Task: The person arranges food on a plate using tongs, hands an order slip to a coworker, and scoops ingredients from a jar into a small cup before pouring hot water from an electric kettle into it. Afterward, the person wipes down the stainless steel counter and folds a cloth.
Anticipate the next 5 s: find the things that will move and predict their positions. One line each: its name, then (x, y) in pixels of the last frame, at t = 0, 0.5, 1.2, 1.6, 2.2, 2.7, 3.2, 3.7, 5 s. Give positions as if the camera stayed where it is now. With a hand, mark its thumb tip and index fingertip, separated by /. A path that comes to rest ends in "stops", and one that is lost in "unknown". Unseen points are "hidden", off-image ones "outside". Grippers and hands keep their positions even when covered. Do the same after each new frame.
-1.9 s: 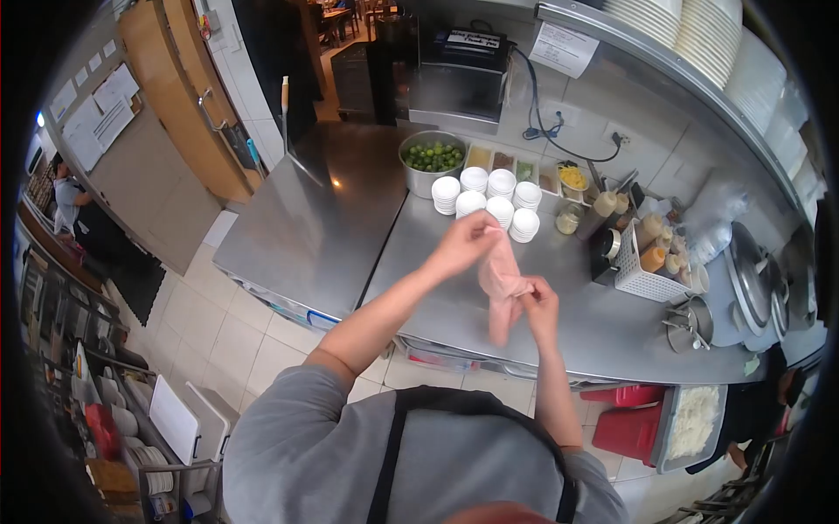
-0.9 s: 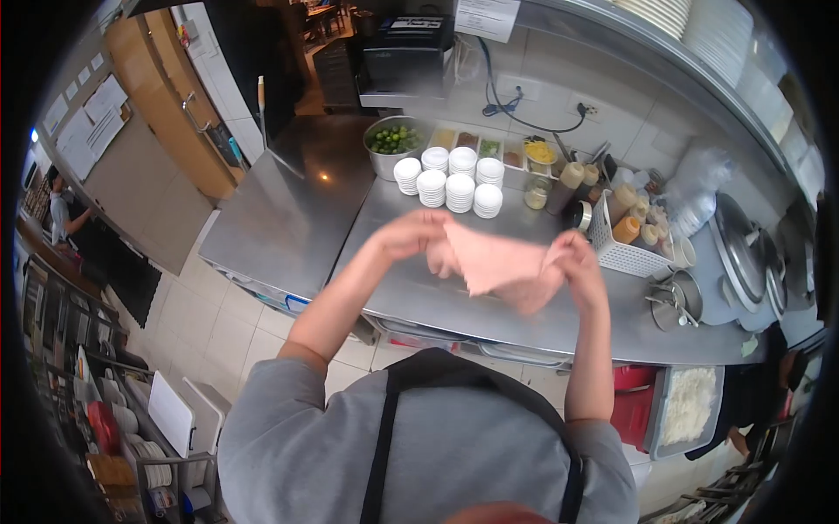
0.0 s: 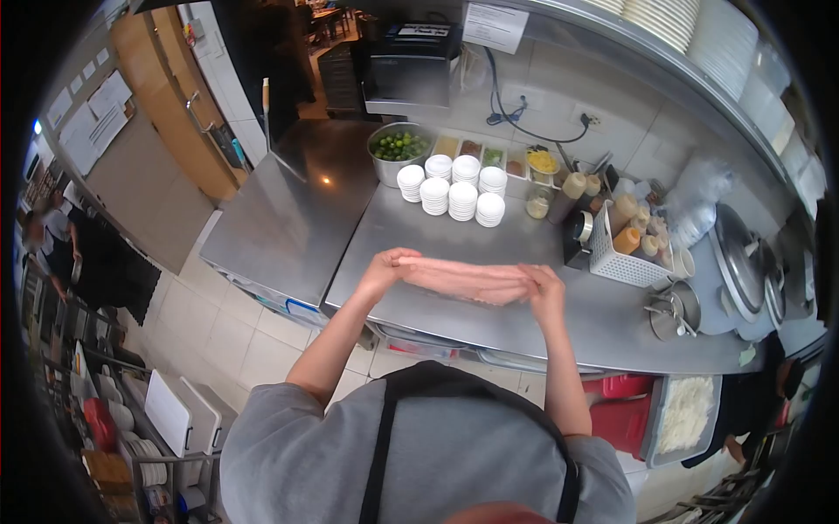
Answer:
pink cleaning cloth: (468, 279) (468, 296) (538, 293) (412, 240) (580, 392) (430, 239) (345, 277) (520, 330) (654, 379)
left hand: (413, 261)/(418, 250) (469, 274)/(469, 278) (437, 312)/(444, 303) (366, 305)/(374, 300) (382, 287)/(390, 284) (342, 297)/(348, 292) (350, 298)/(355, 295) (469, 303)/(472, 302) (556, 318)/(554, 318)
right hand: (524, 277)/(523, 263) (476, 286)/(472, 283) (535, 287)/(551, 271) (396, 244)/(406, 234) (601, 364)/(607, 366) (422, 247)/(433, 226) (335, 296)/(332, 273) (511, 344)/(505, 333) (667, 368)/(659, 374)

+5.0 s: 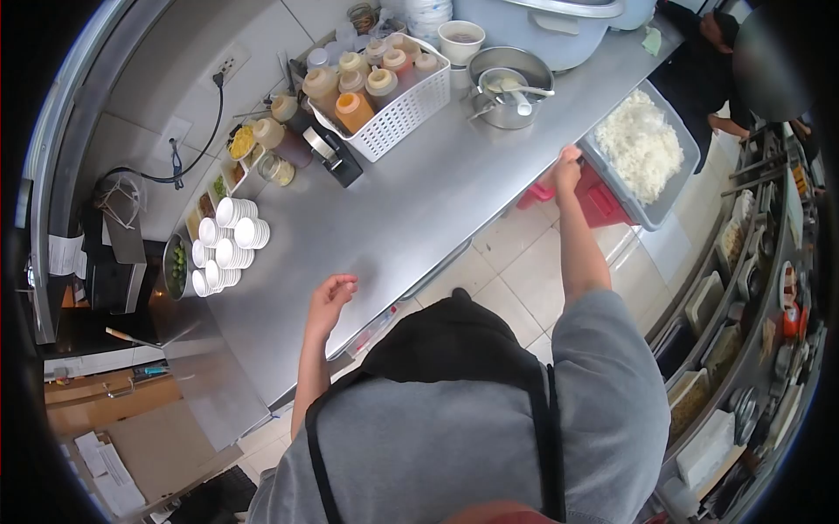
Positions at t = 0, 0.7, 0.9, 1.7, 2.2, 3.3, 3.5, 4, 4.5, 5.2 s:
pink cleaning cloth: (561, 168) (417, 176) (289, 278) (269, 266) (272, 273) stops
white printed order slip: (80, 262) (80, 262) (80, 262) (79, 261) (116, 319) (210, 405) (220, 420) (231, 471) outside outside
white printed order slip: hidden hidden hidden hidden (145, 321) (68, 226) stops
left hand: (350, 281)/(354, 276) (263, 353)/(267, 347) (244, 371)/(249, 366) (71, 284)/(65, 287) (142, 352)/(125, 347) (204, 410)/(184, 401) (217, 425)/(199, 419) (236, 475)/(224, 485) outside outside
right hand: (564, 146)/(563, 155) (377, 182)/(378, 165) (267, 297)/(259, 290) (251, 318)/(237, 297) (186, 350)/(164, 317) (62, 241)/(53, 235) (74, 277)/(61, 265) (238, 463)/(219, 454) outside outside

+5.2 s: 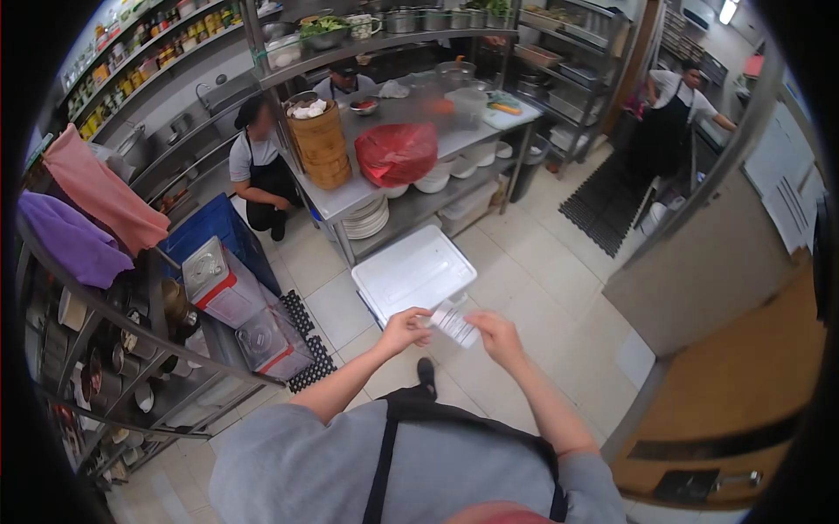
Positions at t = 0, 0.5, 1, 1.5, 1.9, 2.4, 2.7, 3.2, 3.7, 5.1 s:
white printed order slip: (456, 321) (465, 104) outside outside hidden hidden hidden hidden hidden hidden
left hand: (425, 329)/(427, 312) (345, 299)/(340, 299) (421, 316)/(416, 322) (462, 314)/(454, 322) (486, 371)/(482, 380) (514, 472)/(513, 476) (423, 504)/(420, 508) outside unknown
right hand: (483, 322)/(471, 313) (485, 109)/(473, 102) outside outside (377, 148)/(371, 145) (441, 441)/(440, 451) (344, 478)/(340, 485) outside outside unknown

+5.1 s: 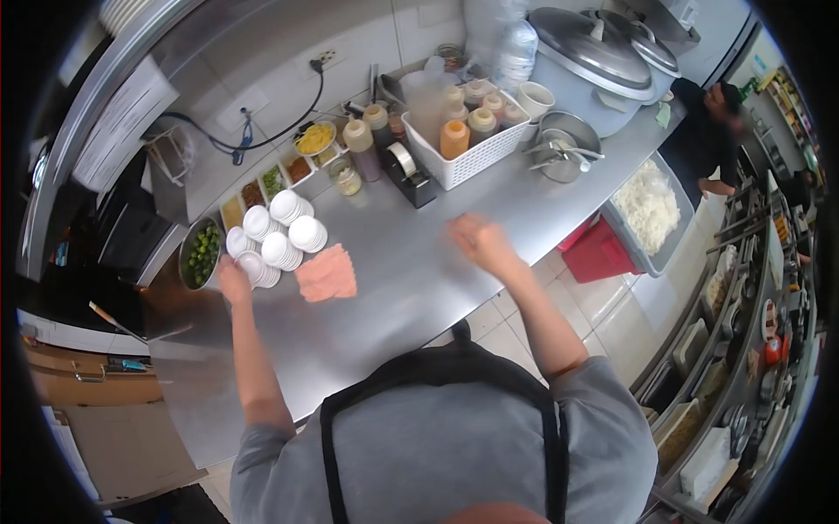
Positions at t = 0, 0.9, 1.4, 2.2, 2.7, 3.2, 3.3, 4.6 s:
small white sauce dish: (249, 267) (277, 308) (275, 330) (283, 316) (303, 326) (309, 319) (310, 316) (334, 280)
metal tongs: (574, 149) (561, 131) (565, 139) (573, 148) (393, 122) (376, 167) (362, 176) (343, 222)
left hand: (237, 261)/(233, 257) (264, 309)/(260, 310) (261, 328)/(257, 330) (269, 319)/(265, 318) (290, 330)/(287, 328) (296, 322)/(292, 320) (297, 319)/(292, 317) (320, 285)/(321, 276)
right hand: (459, 232)/(457, 222) (564, 135)/(567, 133) (570, 136)/(570, 134) (583, 133)/(590, 128) (445, 135)/(445, 114) (413, 160)/(410, 146) (393, 169)/(387, 159) (366, 203)/(365, 201)

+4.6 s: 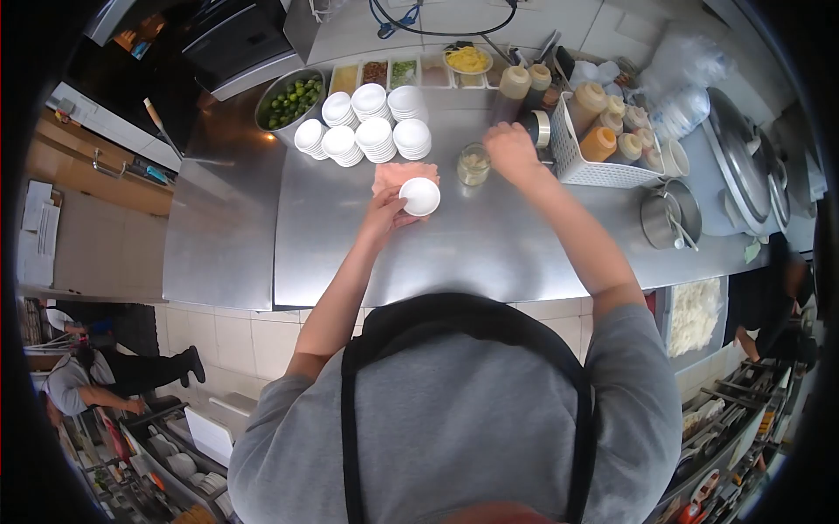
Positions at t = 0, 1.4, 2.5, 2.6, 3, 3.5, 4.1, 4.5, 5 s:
small white sauce dish: (419, 196) (452, 174) (452, 168) (451, 168) (449, 163) (450, 168) (450, 171) (451, 170) (433, 178)
metal tongs: (482, 151) (471, 163) (480, 167) (488, 162) (481, 182) (481, 184) (487, 183) (492, 186) (691, 212)
left hand: (404, 193)/(408, 185) (438, 173)/(438, 165) (434, 170)/(436, 160) (435, 171)/(436, 161) (434, 167)/(434, 156) (433, 169)/(434, 161) (433, 170)/(436, 165) (434, 169)/(437, 163) (418, 179)/(422, 169)
right hand: (495, 147)/(494, 144) (496, 159)/(489, 154) (505, 178)/(508, 163) (506, 177)/(511, 163) (503, 178)/(507, 182) (501, 171)/(504, 198) (507, 170)/(505, 198) (507, 177)/(506, 203) (681, 195)/(691, 196)

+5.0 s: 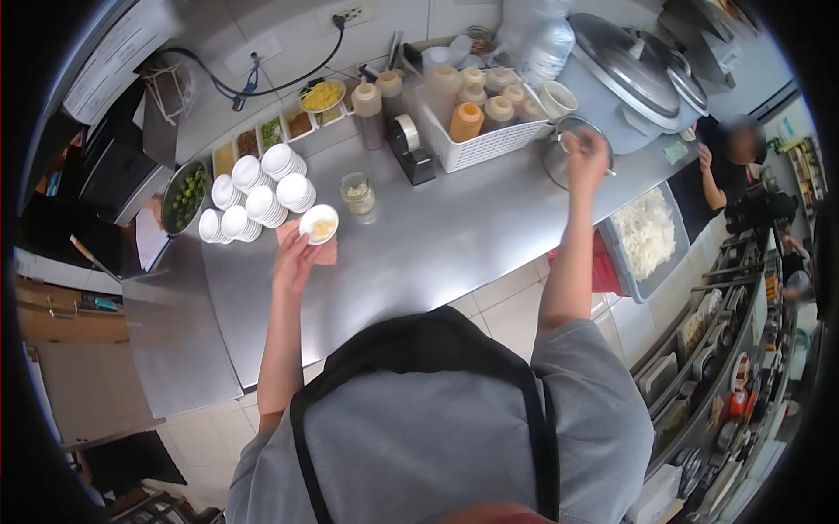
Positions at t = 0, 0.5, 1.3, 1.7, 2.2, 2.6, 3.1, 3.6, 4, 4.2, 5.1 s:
small white sauce dish: (319, 224) (301, 244) (275, 286) (262, 302) (262, 303) (262, 302) (256, 288) (224, 263) (243, 268) (245, 269) (257, 270)
stainless steel electric kettle: hidden hidden hidden hidden hidden hidden outside (394, 195) (398, 215) (391, 222) (384, 227)
left hand: (305, 231)/(307, 220) (287, 253)/(290, 243) (264, 296)/(264, 289) (254, 311)/(252, 306) (253, 314)/(253, 308) (253, 312)/(254, 307) (244, 300)/(247, 294) (196, 280)/(206, 261) (216, 281)/(228, 261) (219, 283)/(230, 262) (232, 280)/(244, 264)
right hand: (564, 133)/(576, 128) (513, 135)/(520, 136) (274, 145)/(268, 130) unknown

